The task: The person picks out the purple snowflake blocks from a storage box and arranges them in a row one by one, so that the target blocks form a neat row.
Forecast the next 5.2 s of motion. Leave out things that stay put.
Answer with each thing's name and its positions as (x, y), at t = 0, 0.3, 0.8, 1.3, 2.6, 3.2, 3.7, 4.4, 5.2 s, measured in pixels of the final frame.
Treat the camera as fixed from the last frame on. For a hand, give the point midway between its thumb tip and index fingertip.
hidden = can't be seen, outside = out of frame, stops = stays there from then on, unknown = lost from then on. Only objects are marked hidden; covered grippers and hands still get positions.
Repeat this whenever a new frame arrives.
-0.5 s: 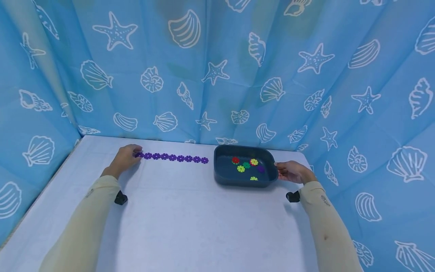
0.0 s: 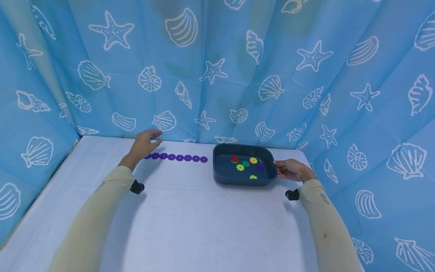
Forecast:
purple snowflake block: (261, 168) (261, 168) (261, 168) (261, 168) (256, 167) (254, 165) (247, 159) (220, 142) (166, 145)
left hand: (168, 138) (202, 140) (245, 154) (265, 167) (259, 169) (259, 169) (253, 158) (228, 143) (175, 145)

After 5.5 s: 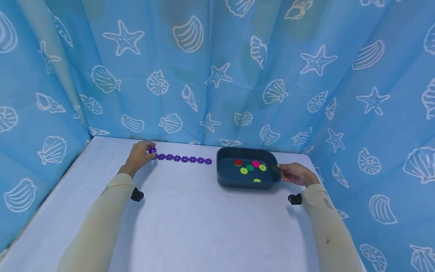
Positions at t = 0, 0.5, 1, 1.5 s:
purple snowflake block: (152, 150) (136, 155) stops
left hand: (162, 149) (145, 154) stops

